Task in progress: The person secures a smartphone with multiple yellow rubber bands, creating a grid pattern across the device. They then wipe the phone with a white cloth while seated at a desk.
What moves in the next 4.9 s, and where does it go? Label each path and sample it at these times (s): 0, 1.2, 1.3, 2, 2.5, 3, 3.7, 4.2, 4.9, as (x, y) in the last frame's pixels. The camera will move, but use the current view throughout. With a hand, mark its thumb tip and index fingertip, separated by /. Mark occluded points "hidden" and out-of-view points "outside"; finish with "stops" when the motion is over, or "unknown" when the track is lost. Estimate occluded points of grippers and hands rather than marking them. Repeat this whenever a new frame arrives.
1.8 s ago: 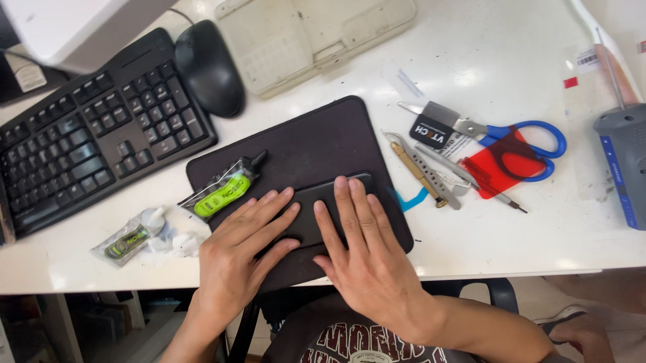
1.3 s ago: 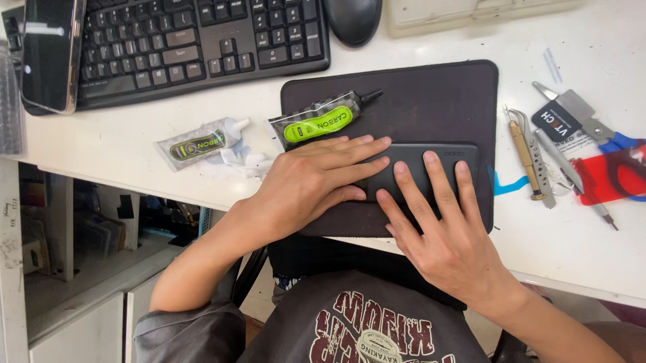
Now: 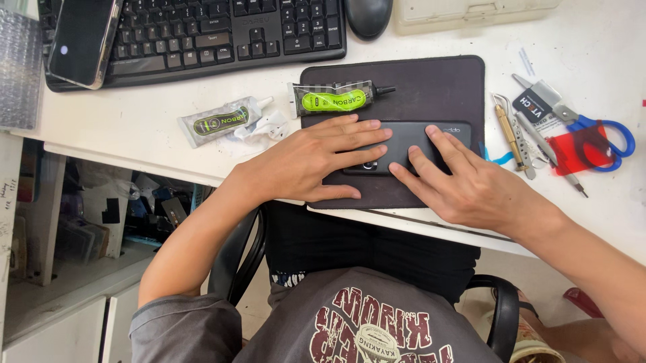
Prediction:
black smartphone: (406, 148) (397, 202) (397, 201) (400, 209) (403, 220) (399, 228) (401, 229) (407, 228) (419, 181)
left hand: (360, 197)/(385, 145) (360, 213)/(382, 200) (364, 216)/(380, 199) (376, 228)/(387, 215) (366, 235)/(371, 226) (363, 241)/(365, 232) (369, 246)/(379, 238) (380, 241)/(398, 230) (386, 181)/(393, 179)
right hand: (430, 179)/(400, 162) (429, 206)/(421, 192) (427, 204)/(419, 191) (421, 224)/(412, 204) (434, 242)/(440, 216) (440, 252)/(443, 230) (434, 251)/(431, 235) (439, 238)/(429, 225) (454, 196)/(460, 178)

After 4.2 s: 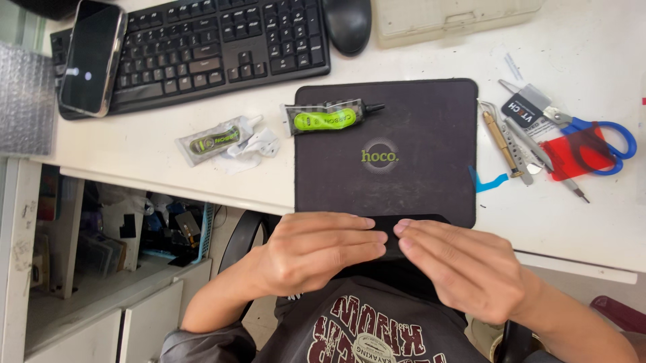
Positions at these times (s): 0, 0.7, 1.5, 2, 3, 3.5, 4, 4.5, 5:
black smartphone: (390, 239) (407, 190) (415, 305) (459, 302) hidden hidden hidden hidden hidden
left hand: (364, 252)/(379, 241) (372, 191)/(381, 188) (391, 296)/(406, 280) (450, 295)/(442, 292) unknown
right hand: (424, 247)/(411, 235) (443, 204)/(449, 185) (445, 325)/(467, 307) (481, 324)/(503, 305) unknown

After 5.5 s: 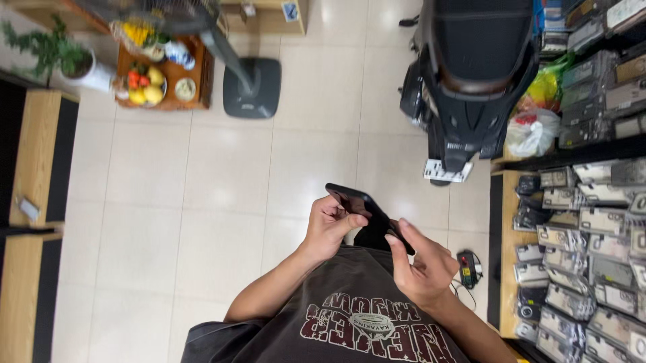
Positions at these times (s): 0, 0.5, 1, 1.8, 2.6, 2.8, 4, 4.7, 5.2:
black smartphone: (369, 218) outside outside outside outside outside outside outside outside
left hand: (364, 217)/(364, 208) outside outside outside outside outside outside outside outside
right hand: (391, 235)/(404, 221) outside outside outside outside outside outside outside unknown

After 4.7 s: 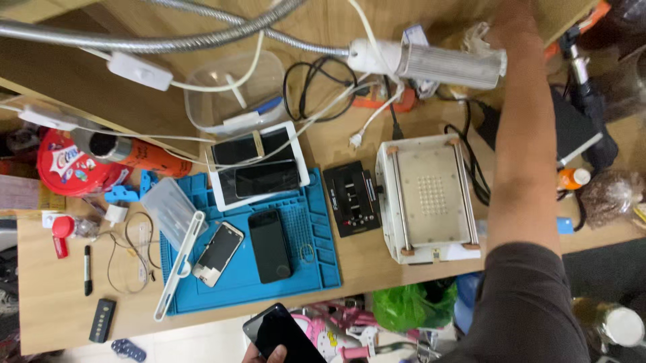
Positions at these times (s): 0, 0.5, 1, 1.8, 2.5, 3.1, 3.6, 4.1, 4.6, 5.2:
black smartphone: (283, 338) (281, 347) outside outside outside outside outside outside outside outside
bunch of yellow rubber bands: hidden hidden hidden (62, 299) (85, 286) (39, 291) stops
left hand: (282, 344)/(275, 317) (277, 353)/(268, 324) outside outside outside outside outside outside outside outside

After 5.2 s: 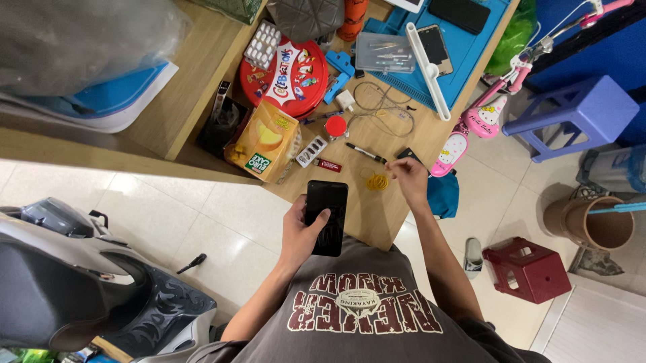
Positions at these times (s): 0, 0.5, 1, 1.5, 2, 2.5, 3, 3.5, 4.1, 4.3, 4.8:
black smartphone: (325, 218) (328, 212) (342, 221) (350, 221) (334, 222) (350, 217) (350, 217) (335, 212) (330, 205) (332, 203) (340, 213)
single yellow rubber band: (387, 169) (384, 171) (392, 177) (389, 184) (397, 191) (381, 199) (351, 215) (347, 194) (370, 186) (367, 193) (345, 208)
left hand: (327, 212)/(324, 200) (330, 207)/(328, 196) (344, 218)/(335, 214) (348, 228)/(344, 219) (332, 209)/(339, 200) (348, 222)/(342, 214) (351, 222)/(347, 208) (337, 199)/(336, 190) (325, 191)/(324, 180) (329, 194)/(324, 185) (357, 209)/(357, 197)
right hand: (393, 164)/(392, 166) (381, 172)/(385, 158) (394, 179)/(396, 165) (395, 184)/(398, 175) (404, 192)/(401, 175) (384, 222)/(368, 188) (361, 229)/(349, 200) (379, 207)/(383, 203) (468, 186)/(460, 186) (432, 201)/(422, 156) (355, 232)/(342, 188)

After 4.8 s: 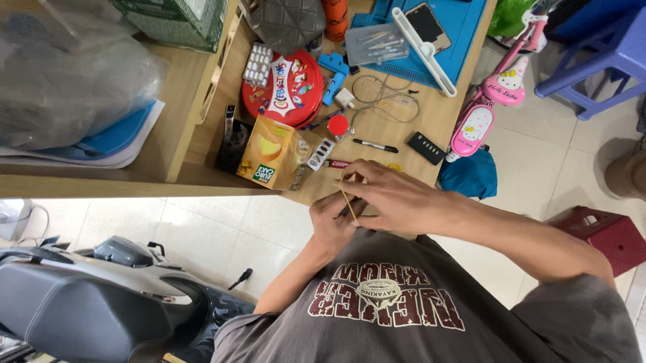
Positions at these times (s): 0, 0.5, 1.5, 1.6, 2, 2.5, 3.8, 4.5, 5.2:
black smartphone: (348, 208) (340, 198) (353, 193) (348, 203) (342, 191) (352, 192) (369, 184) (377, 227) (376, 232)
single yellow rubber band: (348, 202) (360, 185) (362, 190) (359, 205) (350, 178) (374, 180) (375, 184) (376, 197) (379, 204)
left hand: (364, 201)/(362, 189) (338, 188)/(336, 178) (356, 197)/(351, 187) (362, 198)/(358, 188) (339, 182)/(338, 174) (351, 181)/(348, 173) (369, 193)/(363, 186) (374, 208)/(373, 198) (358, 203)/(359, 210)
right hand: (361, 223)/(342, 183) (417, 195)/(420, 184) (388, 215)/(362, 171) (378, 218)/(346, 181) (401, 184)/(397, 171) (425, 192)/(429, 191) (378, 198)/(367, 171) (403, 198)/(402, 194) (402, 211)/(399, 212)

